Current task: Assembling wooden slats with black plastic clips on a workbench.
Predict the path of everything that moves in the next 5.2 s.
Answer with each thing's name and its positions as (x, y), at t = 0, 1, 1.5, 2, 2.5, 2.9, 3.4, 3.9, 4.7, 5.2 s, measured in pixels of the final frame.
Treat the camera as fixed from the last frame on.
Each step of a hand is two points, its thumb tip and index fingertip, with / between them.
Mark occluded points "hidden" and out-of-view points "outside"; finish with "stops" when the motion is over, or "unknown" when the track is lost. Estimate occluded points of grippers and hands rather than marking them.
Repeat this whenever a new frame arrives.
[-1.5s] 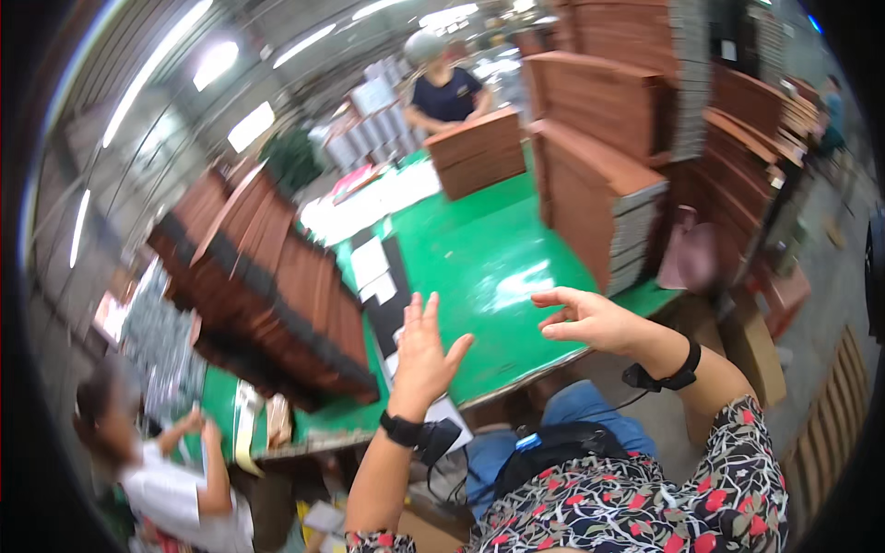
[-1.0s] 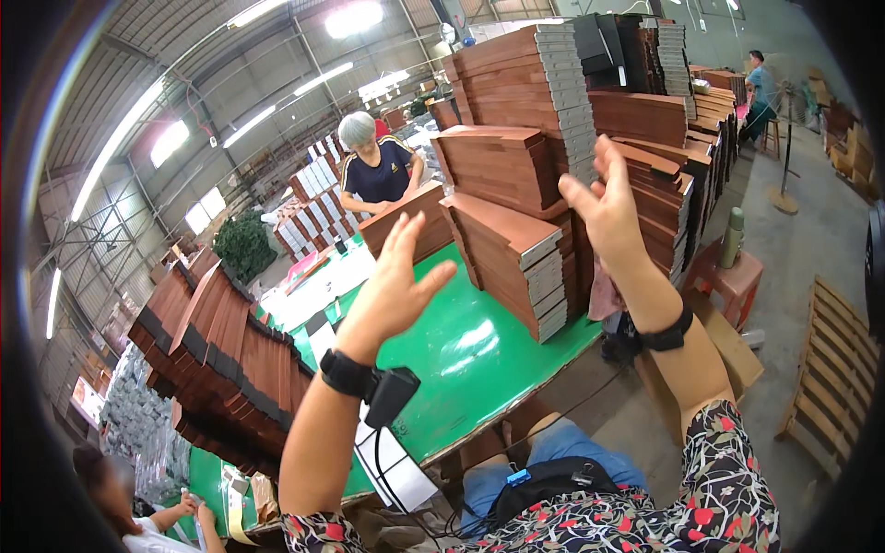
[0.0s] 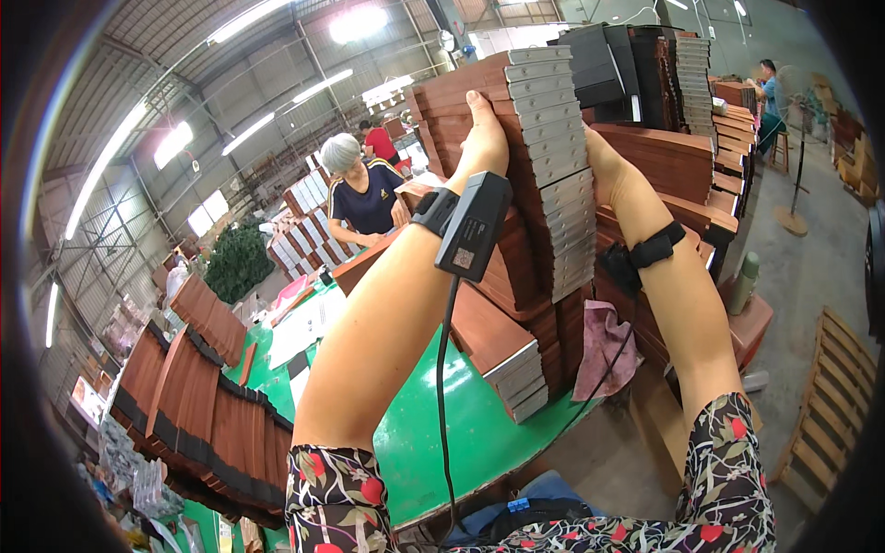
stack of brown wooden slats: (514, 122) (511, 136) (321, 408) (384, 433) (400, 428) (406, 427) (409, 428) (422, 430) (446, 433) (450, 438)
left hand: (465, 88)/(505, 128) (393, 52)/(486, 55) (289, 416)/(335, 383) (370, 454)/(382, 428) (396, 456)/(402, 432) (381, 438)/(405, 427) (385, 432)/(401, 429) (419, 431)/(404, 428) (473, 441)/(418, 418) (423, 439)/(393, 428)
right hand: (555, 101)/(514, 125) (593, 86)/(524, 96) (392, 415)/(360, 357) (421, 450)/(410, 425) (440, 440)/(433, 426) (407, 393)/(405, 407) (423, 391)/(407, 407) (441, 395)/(420, 402) (483, 403)/(477, 406) (486, 429)/(508, 393)

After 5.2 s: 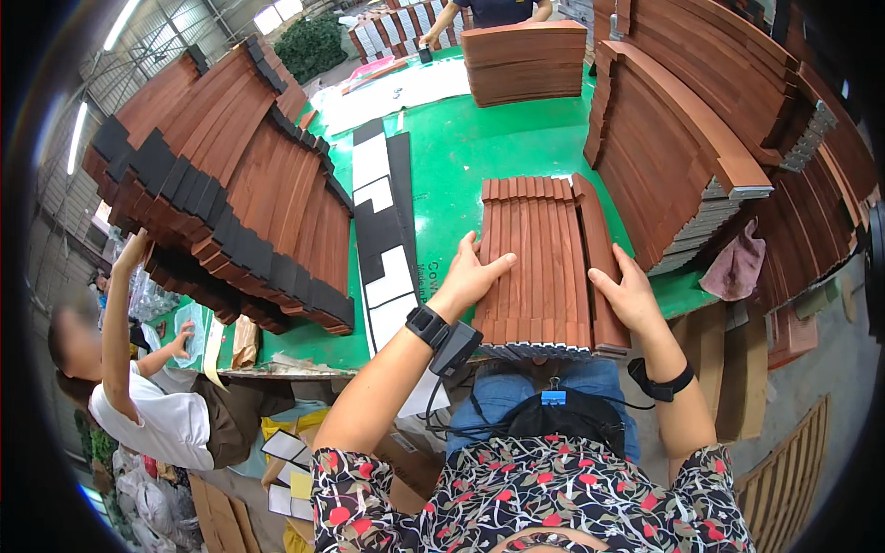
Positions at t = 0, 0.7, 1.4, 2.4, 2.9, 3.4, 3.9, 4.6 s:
stack of brown wooden slats: (546, 265) (535, 270) (505, 270) (509, 273) (504, 271) (510, 274) (506, 268) (511, 240)
left hand: (513, 255)/(469, 231) (505, 273)/(462, 244) (510, 300)/(447, 296) (438, 200)/(435, 191) (443, 200)/(438, 185) (450, 195)/(453, 179) (436, 186)/(445, 178) (432, 188)/(441, 181)
right hand: (589, 273)/(617, 245) (585, 255)/(585, 239) (545, 251)/(528, 221) (599, 289)/(626, 262) (618, 295)/(627, 261) (644, 301)/(615, 258) (603, 304)/(620, 253) (572, 304)/(608, 245)

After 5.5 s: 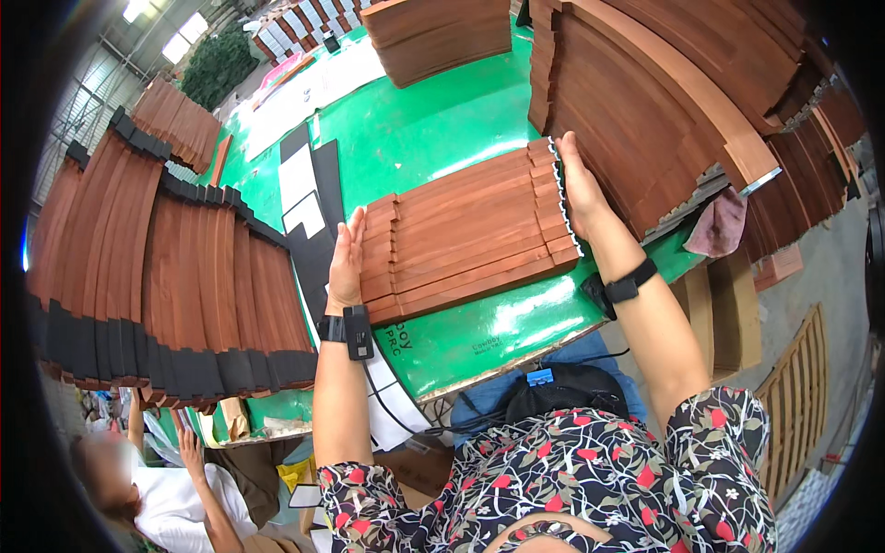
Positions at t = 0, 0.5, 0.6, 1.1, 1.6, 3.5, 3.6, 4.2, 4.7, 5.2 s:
stack of brown wooden slats: (463, 228) (469, 244) (470, 253) (470, 268) (469, 270) (469, 250) stops
long white backing strip with black pads in the middle: (318, 283) (318, 283) (318, 283) (318, 283) (318, 283) (338, 301) (340, 308) (384, 286) (407, 309) (437, 322)
white backing strip with black grid and pads at one end: (296, 177) (296, 177) (296, 177) (296, 177) (296, 177) (296, 177) (296, 177) (296, 177) (360, 277) (363, 264)
left hand: (335, 223)/(360, 209) (335, 218)/(360, 201) (343, 217)/(369, 201) (349, 217)/(372, 201) (351, 201)/(384, 189) (372, 334)/(342, 306) (359, 346)/(331, 313) (416, 378)/(425, 364) (389, 386)/(344, 375) (395, 378)/(360, 367)
right hand: (568, 131)/(541, 147) (565, 165)/(551, 165) (578, 177)/(562, 179) (599, 216)/(572, 204) (609, 243)/(584, 216) (362, 340)/(372, 298) (350, 307)/(363, 270) (329, 282)/(359, 246) (350, 306)/(361, 264) (358, 291)/(372, 256)

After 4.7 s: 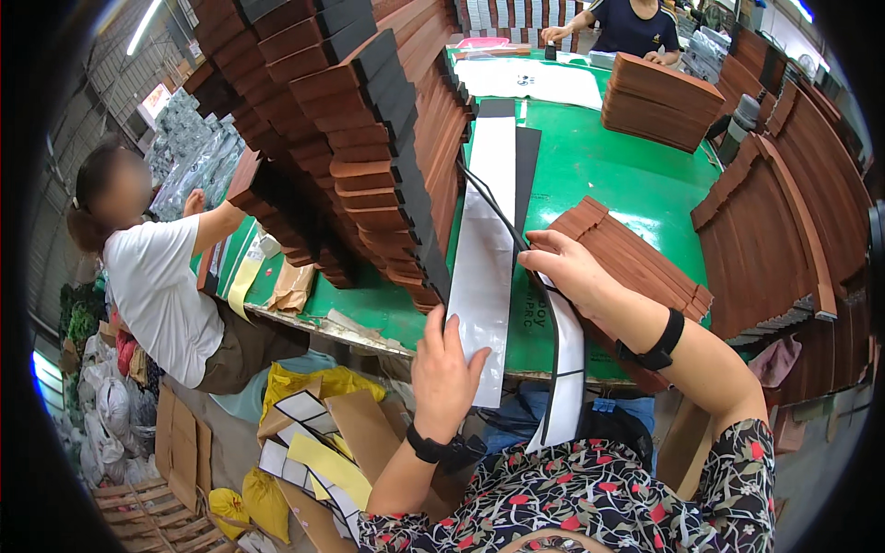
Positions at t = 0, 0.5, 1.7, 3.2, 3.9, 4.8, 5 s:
long white backing strip with black pads in the middle: (556, 290) (580, 313) (490, 303) (497, 293) stops
white backing strip with black grid and pads at one end: (485, 249) (490, 240) (375, 403) (480, 333) (508, 363) (543, 399) (546, 403)
left hand: (484, 349)/(453, 315) (487, 345)/(462, 318) (340, 519)/(309, 478) (422, 379)/(418, 348) (557, 336)/(555, 307) (598, 353)/(603, 344) (600, 358)/(605, 348)
right hand: (519, 257)/(527, 235) (551, 248)/(552, 233) (472, 286)/(493, 262) (524, 385)/(528, 364) (600, 360)/(618, 328) (632, 381)/(652, 356) (634, 382)/(651, 355)

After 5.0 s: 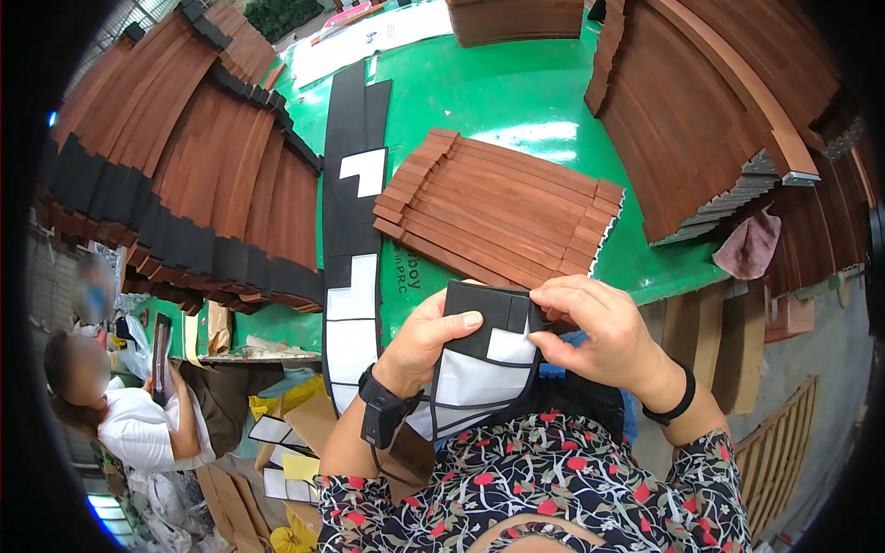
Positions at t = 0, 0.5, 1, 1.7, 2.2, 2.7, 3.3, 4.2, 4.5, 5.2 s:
white backing strip with black grid and pads at one end: (484, 359) (480, 363) (526, 356) (524, 364) (527, 364) (526, 364) (524, 363) (519, 364) (518, 364) (496, 385)
small black adhesive pad: (517, 315) (576, 287) (584, 307) (569, 321) (571, 322) (570, 322) (566, 322) (566, 324) (563, 318) (558, 323)
left hand: (479, 314)/(494, 296) (473, 322)/(488, 301) (510, 364)/(524, 350) (511, 369)/(519, 358) stops
right hand: (536, 331)/(541, 296) (594, 296)/(583, 279) (593, 327)/(590, 304) (582, 339)/(579, 313) (582, 339)/(582, 314) (581, 339)/(580, 314) (578, 340)/(577, 315) (579, 343)/(582, 313) (573, 338)/(566, 313) (542, 373)/(549, 334)

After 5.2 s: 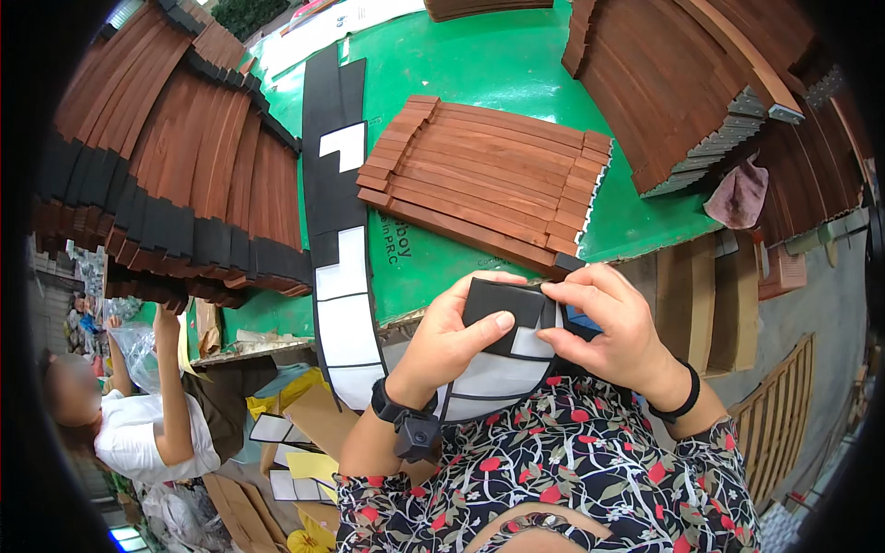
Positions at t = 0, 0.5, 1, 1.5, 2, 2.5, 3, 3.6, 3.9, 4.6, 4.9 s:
white backing strip with black grid and pads at one end: (501, 348) (528, 340) (537, 315) (539, 311) (538, 314) (540, 315) (541, 311) (538, 313) (539, 309) (505, 310) (499, 315)
small black adhesive pad: (527, 308) (579, 313) (571, 247) (567, 250) (567, 249) (567, 248) (568, 252) (562, 252) (562, 251) (555, 244) (555, 244)
left hand: (512, 316)/(516, 279) (535, 342)/(545, 318) (520, 330)/(526, 318) (518, 327)/(519, 317) (514, 330)/(513, 322) (514, 333)/(516, 322) (514, 330)/(516, 318) (512, 329)/(516, 319) (514, 329)/(517, 319) (513, 283)/(519, 265) (516, 276)/(517, 243)
right hand: (547, 331)/(551, 288) (595, 327)/(593, 315) (589, 266)/(585, 251) (585, 267)/(581, 253) (587, 266)/(581, 255) (584, 267)/(579, 253) (585, 274)/(583, 246) (580, 266)/(576, 255) (583, 264)/(579, 252) (574, 281)/(570, 252) (534, 308)/(542, 253)

